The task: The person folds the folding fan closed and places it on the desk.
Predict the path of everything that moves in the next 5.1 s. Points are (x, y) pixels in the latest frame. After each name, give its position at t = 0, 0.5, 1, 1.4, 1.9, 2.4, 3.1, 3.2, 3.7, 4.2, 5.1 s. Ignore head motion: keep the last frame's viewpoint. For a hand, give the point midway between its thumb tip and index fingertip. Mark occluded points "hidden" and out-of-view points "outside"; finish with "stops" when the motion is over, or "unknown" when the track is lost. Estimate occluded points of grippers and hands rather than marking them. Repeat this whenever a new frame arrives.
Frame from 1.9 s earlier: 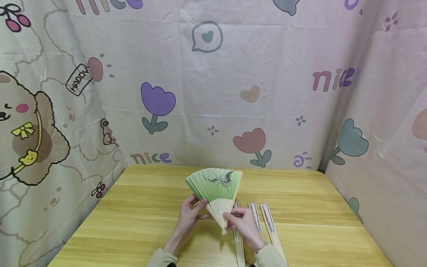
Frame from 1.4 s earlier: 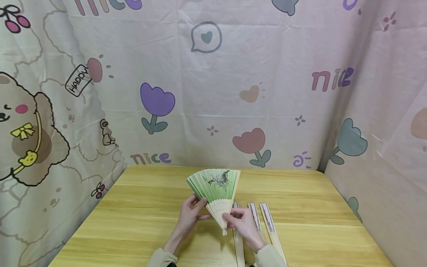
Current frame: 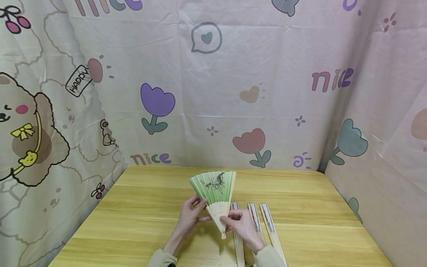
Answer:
green folding fan: (216, 200) (216, 200) (216, 201) (215, 200) (213, 201) (211, 201) (211, 203) (211, 204) (211, 205) stops
right hand: (216, 223) (215, 224) (214, 224) (215, 223) (215, 222) (214, 231) (214, 233) stops

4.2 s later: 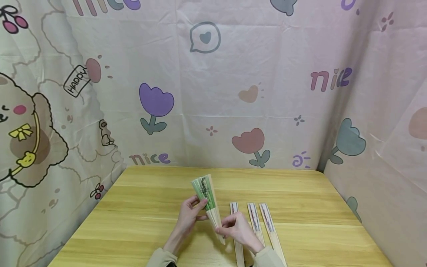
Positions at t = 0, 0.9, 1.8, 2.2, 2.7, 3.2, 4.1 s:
green folding fan: (209, 206) (210, 208) (210, 213) (209, 220) (209, 225) (211, 227) (212, 231)
right hand: (212, 235) (212, 236) (210, 237) (209, 239) (209, 246) (210, 248) (211, 249)

